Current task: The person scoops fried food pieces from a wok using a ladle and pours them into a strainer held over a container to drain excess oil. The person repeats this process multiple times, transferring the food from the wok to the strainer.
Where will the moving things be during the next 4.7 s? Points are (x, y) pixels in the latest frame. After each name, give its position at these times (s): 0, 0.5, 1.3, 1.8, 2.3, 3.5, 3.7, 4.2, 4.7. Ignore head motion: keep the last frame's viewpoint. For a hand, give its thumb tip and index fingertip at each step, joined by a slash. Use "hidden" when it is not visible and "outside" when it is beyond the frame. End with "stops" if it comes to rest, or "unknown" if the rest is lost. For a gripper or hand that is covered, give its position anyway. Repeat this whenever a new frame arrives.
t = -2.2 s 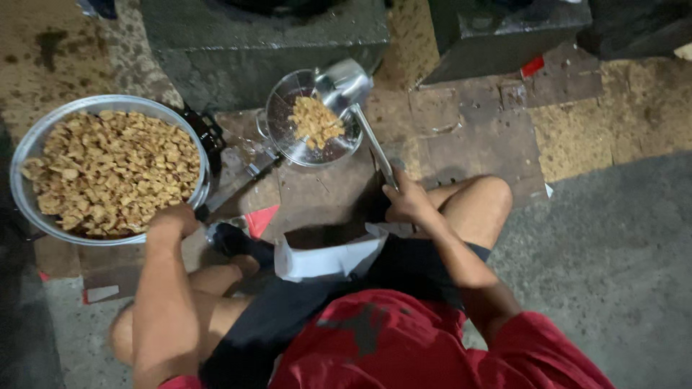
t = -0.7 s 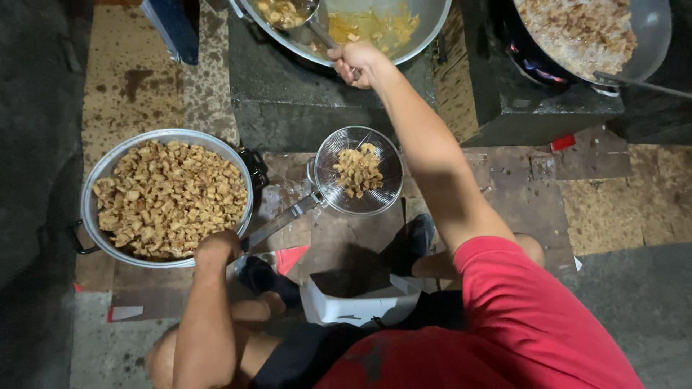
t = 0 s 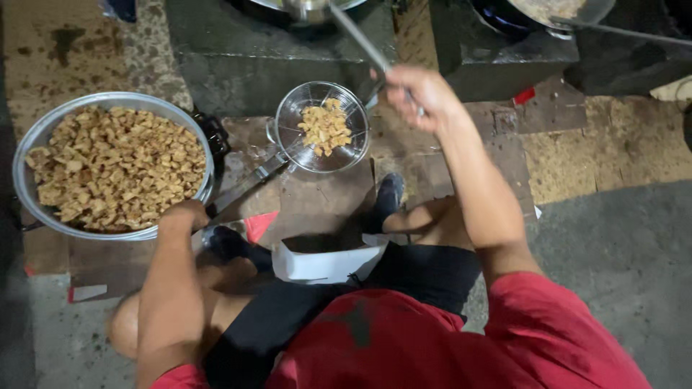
long-handled metal ladle: (318, 8) (348, 99) (365, 75) outside outside (352, 105) (353, 99) (359, 91) outside
right hand: (391, 75)/(378, 79) (380, 168)/(379, 167) (419, 166)/(418, 177) (362, 1)/outside (313, 7)/(319, 19) (383, 177)/(381, 162) (379, 183)/(386, 158) (404, 178)/(394, 178) outside/(367, 11)

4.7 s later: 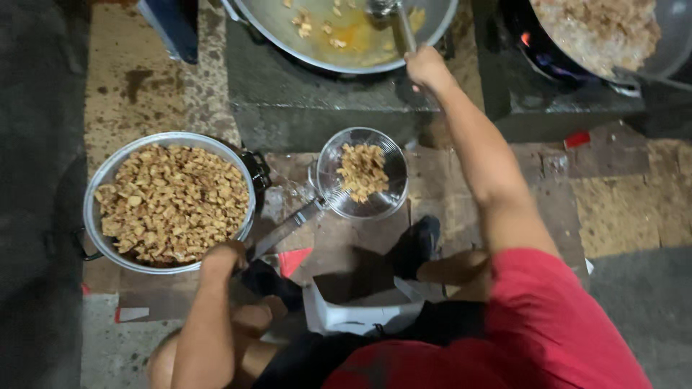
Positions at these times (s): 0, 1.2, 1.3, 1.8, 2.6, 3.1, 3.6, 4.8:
long-handled metal ladle: (390, 6) (302, 23) (312, 41) (383, 142) (406, 144) outside (339, 23) (404, 169)
right hand: (406, 61)/(412, 75) (353, 71)/(352, 79) (370, 90)/(364, 94) (429, 232)/(423, 222) (449, 238)/(445, 238) (412, 66)/(412, 65) (356, 76)/(358, 85) (428, 244)/(430, 224)

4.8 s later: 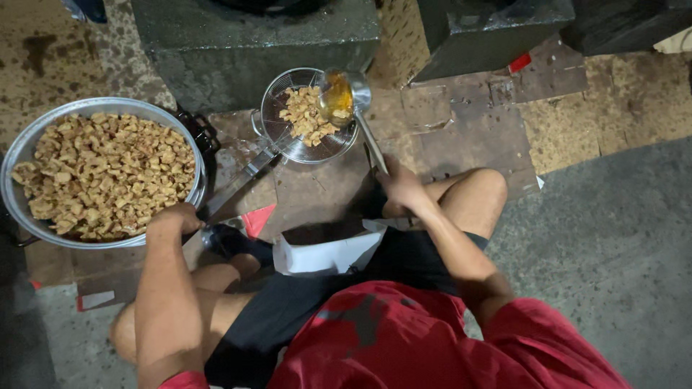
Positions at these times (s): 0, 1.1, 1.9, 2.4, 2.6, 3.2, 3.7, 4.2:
long-handled metal ladle: (346, 96) outside outside outside (334, 49) (347, 71) outside outside
left hand: (202, 228)/(190, 220) (206, 231)/(200, 219) (203, 223)/(197, 217) (205, 222)/(193, 215) (206, 223)/(192, 216) (207, 226)/(193, 219) (209, 224)/(198, 216) (216, 225)/(205, 218)
right hand: (380, 172)/(380, 152) (363, 26)/(361, 39) outside (391, 86)/(381, 79) (390, 134)/(388, 129) (385, 162)/(391, 138) (391, 65)/(389, 68) outside

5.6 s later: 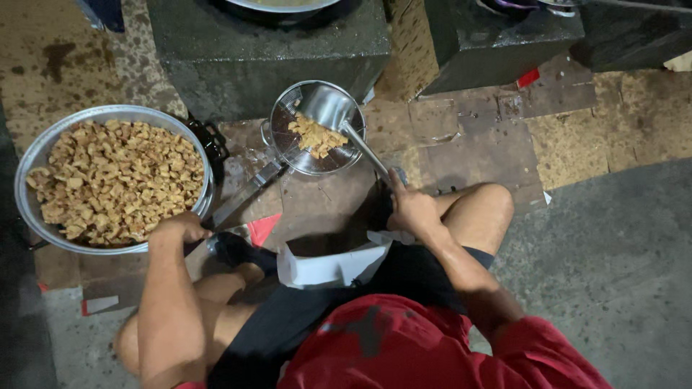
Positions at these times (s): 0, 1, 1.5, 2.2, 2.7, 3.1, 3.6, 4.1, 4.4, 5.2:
long-handled metal ladle: (329, 109) outside outside (348, 91) (339, 100) (346, 5) outside outside (291, 22) (344, 71)
right hand: (394, 206)/(396, 171) (349, 26)/(352, 25) (315, 10)/(318, 18) (387, 177)/(391, 155) (385, 180)/(386, 167) (421, 120)/(427, 143) outside/(340, 2) (319, 2)/(318, 11) (376, 103)/(369, 88) (383, 165)/(388, 142)

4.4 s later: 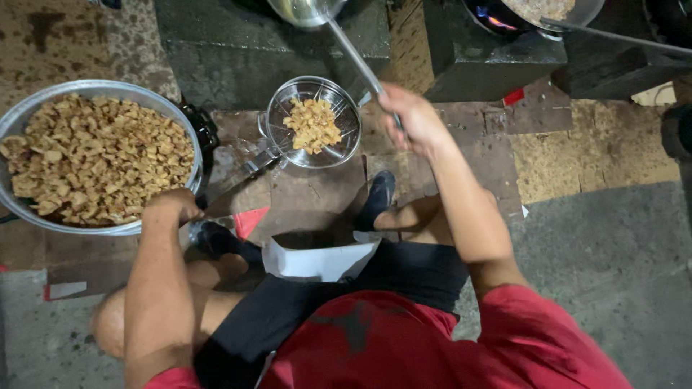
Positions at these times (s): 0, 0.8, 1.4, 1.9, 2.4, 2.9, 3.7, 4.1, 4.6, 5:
long-handled metal ladle: (309, 11) (352, 67) outside outside outside (337, 60) (362, 44) outside outside outside
wire mesh strainer with handle: (313, 124) (315, 114) (314, 109) (317, 108) (315, 109) (313, 112) (314, 110) stops
left hand: (202, 217)/(189, 209) (197, 228)/(183, 217) (183, 228)/(174, 220) (176, 215)/(171, 204) (179, 217)/(172, 204) (182, 223)/(173, 213) (183, 225)/(173, 215) (174, 218)/(172, 211) (181, 211)/(175, 204) (174, 208)/(166, 201)
right hand: (386, 100)/(378, 85) (381, 164)/(389, 141) (407, 70)/(393, 67) (347, 7)/(351, 14) (354, 9)/(351, 13) (379, 154)/(381, 136) (405, 152)/(392, 151) outside outside (362, 57)/(357, 41)

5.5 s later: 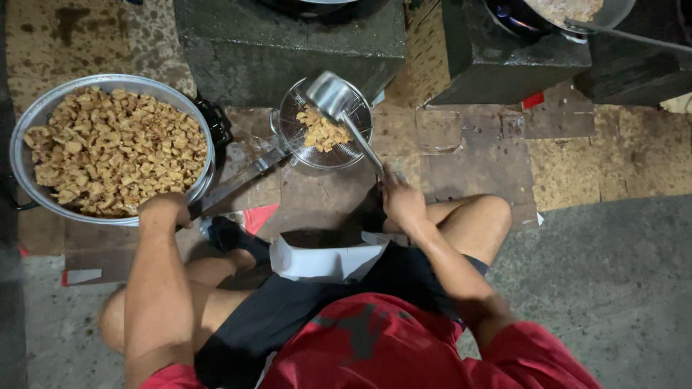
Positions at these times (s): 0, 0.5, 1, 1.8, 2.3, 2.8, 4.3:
long-handled metal ladle: (331, 96) (360, 63) outside outside (325, 75) (370, 41) (333, 46)
wire mesh strainer with handle: (323, 126) (327, 121) (330, 124) (325, 115) (322, 119) (324, 112) (323, 118)
left hand: (188, 227)/(177, 213) (190, 227)/(182, 215) (200, 211)/(191, 212) (191, 216)/(188, 207) (191, 217)/(185, 208) stops
right hand: (384, 187)/(389, 164) (413, 173)/(409, 169) outside (365, 26)/(357, 23) (389, 169)/(389, 140) (419, 151)/(416, 149) (387, 153)/(390, 123)

